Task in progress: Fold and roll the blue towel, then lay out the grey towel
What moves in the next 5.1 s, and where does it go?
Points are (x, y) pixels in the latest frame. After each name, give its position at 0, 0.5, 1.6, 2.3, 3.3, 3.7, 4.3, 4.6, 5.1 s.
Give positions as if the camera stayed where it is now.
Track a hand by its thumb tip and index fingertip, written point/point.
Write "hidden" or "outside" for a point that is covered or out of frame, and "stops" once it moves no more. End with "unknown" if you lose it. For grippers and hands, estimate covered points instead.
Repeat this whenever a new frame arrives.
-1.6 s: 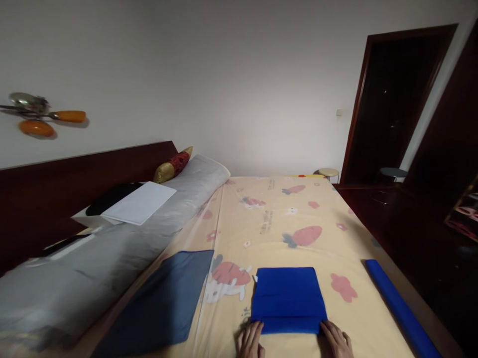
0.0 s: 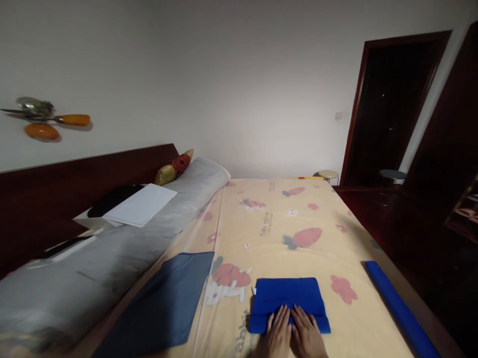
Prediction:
left hand: (286, 326)/(290, 309) (265, 322)/(270, 305) (257, 345)/(265, 321) (260, 320)/(265, 310) (253, 297)/(255, 294) (254, 287)/(255, 288) (278, 311)/(280, 287) (251, 296)/(256, 282) (265, 329)/(274, 308)
right hand: (294, 327)/(290, 311) (307, 326)/(306, 306) (326, 346)/(316, 324) (318, 323)/(315, 314) (317, 292)/(316, 294) (317, 286)/(316, 290) (298, 302)/(294, 298) (321, 301)/(315, 292) (314, 330)/(304, 311)

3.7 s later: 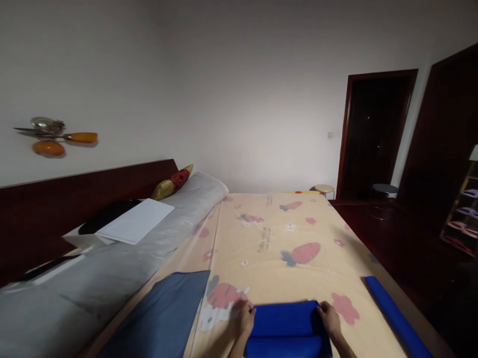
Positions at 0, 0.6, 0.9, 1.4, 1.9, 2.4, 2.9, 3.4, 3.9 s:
left hand: (253, 309)/(253, 310) (279, 336)/(280, 308) (250, 318)/(254, 303) outside/(275, 332) (274, 349)/(277, 327) (250, 340)/(257, 322) outside/(279, 341) (275, 329)/(280, 310) (267, 337)/(271, 310)
right hand: (319, 305)/(318, 311) (299, 324)/(295, 321) (324, 322)/(317, 313) (318, 356)/(306, 335) (306, 350)/(297, 331) (317, 332)/(314, 321) outside/(299, 342) (300, 328)/(290, 309) (307, 330)/(301, 308)

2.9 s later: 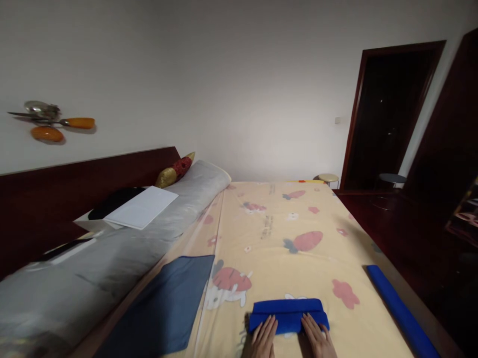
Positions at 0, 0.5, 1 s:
blue towel: (288, 316) (287, 304) (288, 304)
left hand: (265, 349)/(280, 321) (276, 311)/(281, 293) (269, 317)/(272, 293)
right hand: (311, 343)/(299, 322) (301, 310)/(292, 293) (307, 312)/(302, 293)

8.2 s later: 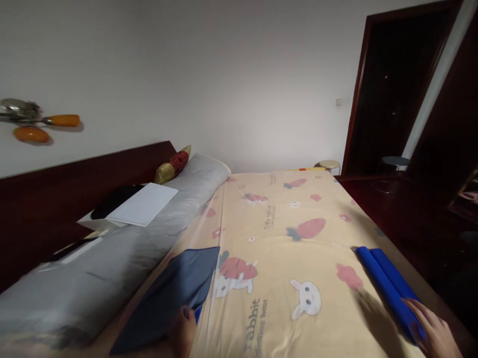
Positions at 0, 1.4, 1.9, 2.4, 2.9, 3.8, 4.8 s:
grey towel: (173, 294) hidden outside outside (286, 263) (292, 289) (295, 299)
left hand: (190, 307)/(193, 308) (264, 307)/(265, 297) unknown
right hand: (409, 324)/(402, 300) (359, 318)/(353, 308) unknown

